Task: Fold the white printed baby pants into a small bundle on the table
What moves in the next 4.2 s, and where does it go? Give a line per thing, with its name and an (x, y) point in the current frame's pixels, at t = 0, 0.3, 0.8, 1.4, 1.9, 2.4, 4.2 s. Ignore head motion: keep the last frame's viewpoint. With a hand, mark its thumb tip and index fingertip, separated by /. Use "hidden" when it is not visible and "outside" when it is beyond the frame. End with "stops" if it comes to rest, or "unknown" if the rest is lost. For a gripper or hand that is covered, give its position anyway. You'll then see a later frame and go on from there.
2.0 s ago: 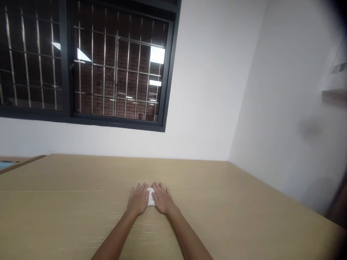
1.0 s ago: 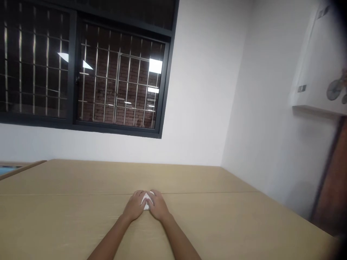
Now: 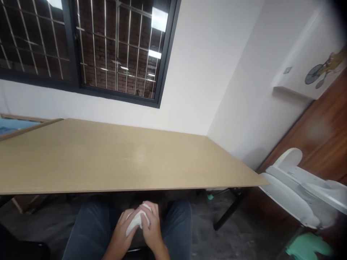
white printed baby pants: (136, 222) (131, 233) (130, 233) (129, 220) (135, 217) (135, 224) (145, 162)
left hand: (135, 222)/(140, 209) (134, 236)/(135, 226) (129, 230)/(127, 223) (130, 213)/(131, 218) (129, 216)/(129, 215) (132, 221)/(134, 221) (138, 141)/(135, 145)
right hand: (143, 214)/(139, 206) (135, 226)/(134, 224) (132, 236)/(134, 220) (138, 218)/(142, 214) (147, 213)/(146, 218) (146, 215)/(143, 210) (156, 144)/(158, 146)

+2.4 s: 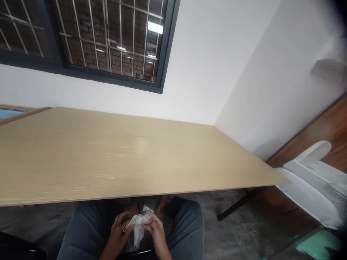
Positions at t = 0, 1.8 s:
white printed baby pants: (138, 227) (146, 159)
left hand: (134, 224)/(136, 222) (138, 135)/(134, 139)
right hand: (149, 219)/(146, 212) (159, 138)/(162, 140)

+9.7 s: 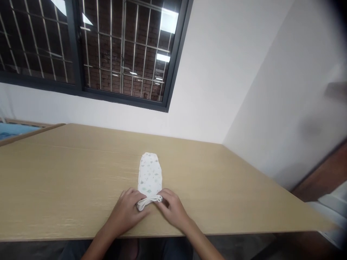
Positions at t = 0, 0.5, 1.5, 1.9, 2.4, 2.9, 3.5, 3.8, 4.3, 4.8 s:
white printed baby pants: (150, 181) (150, 179) (150, 171) (151, 167) (153, 169) (150, 169) (151, 167) stops
left hand: (147, 206)/(147, 200) (141, 190)/(135, 195) (150, 156)/(150, 155) (155, 164)/(155, 158) (151, 165)/(151, 159) (141, 165)/(142, 159) (148, 180)/(150, 177) (141, 175)/(145, 177) (143, 167)/(143, 169) (144, 160)/(147, 158)
right hand: (155, 200)/(153, 201) (157, 190)/(155, 190) (153, 158)/(151, 154) (147, 170)/(145, 159) (157, 167)/(157, 160) (157, 167)/(159, 161) (156, 179)/(155, 176) (156, 182)/(155, 175) (158, 166)/(156, 168) (158, 159)/(157, 160)

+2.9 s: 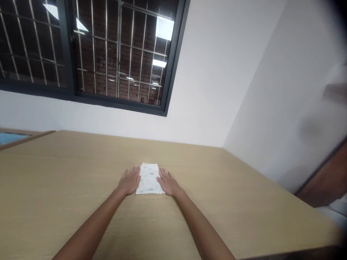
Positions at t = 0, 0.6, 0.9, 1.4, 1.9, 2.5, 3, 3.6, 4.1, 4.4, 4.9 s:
white printed baby pants: (150, 179) (151, 178) (151, 178) (150, 179) (150, 175) (151, 174) (150, 178) (150, 175) (153, 180) (151, 207) outside
left hand: (139, 175)/(140, 168) (148, 193)/(149, 190) (140, 188)/(145, 189) (141, 178)/(141, 181) (143, 169)/(145, 167) (152, 168)/(155, 166) (151, 172)/(152, 171) (138, 166)/(140, 165) (152, 180)/(151, 173) (149, 233)/(151, 193) outside
right hand: (157, 177)/(159, 169) (156, 192)/(156, 188) (157, 196)/(156, 187) (159, 177)/(157, 179) (158, 167)/(157, 168) (147, 176)/(146, 167) (151, 174)/(148, 169) (162, 171)/(162, 166) (153, 183)/(152, 173) (154, 217)/(153, 195) outside

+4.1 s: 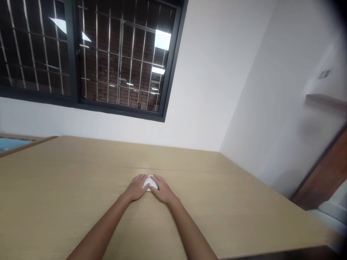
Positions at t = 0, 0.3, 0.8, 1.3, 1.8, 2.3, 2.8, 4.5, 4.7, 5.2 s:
white printed baby pants: (150, 183) (148, 209) outside outside outside outside outside outside outside outside
left hand: (150, 183)/(149, 176) (146, 233)/(148, 196) outside outside outside unknown
right hand: (150, 186)/(150, 176) (150, 218)/(150, 198) outside outside outside unknown

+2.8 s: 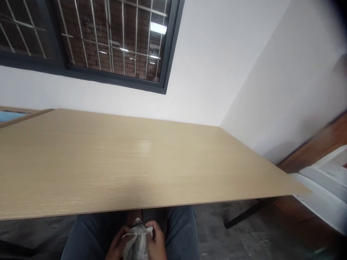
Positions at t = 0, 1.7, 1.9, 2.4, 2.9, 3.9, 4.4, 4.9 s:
white printed baby pants: (138, 242) (141, 245) (136, 244) (149, 207) (149, 168) (147, 165) (145, 162) (143, 164)
left hand: (129, 232)/(130, 233) (126, 251)/(125, 255) (129, 252)/(121, 256) (125, 176)/(118, 184) (143, 137)/(134, 139) (144, 137)/(143, 135) (182, 186)/(175, 177) unknown
right hand: (148, 234)/(145, 228) (157, 250)/(155, 242) (149, 249)/(154, 245) (187, 186)/(189, 199) (168, 139)/(172, 144) (162, 139)/(162, 141) (161, 139)/(161, 138) (161, 139)/(160, 139)

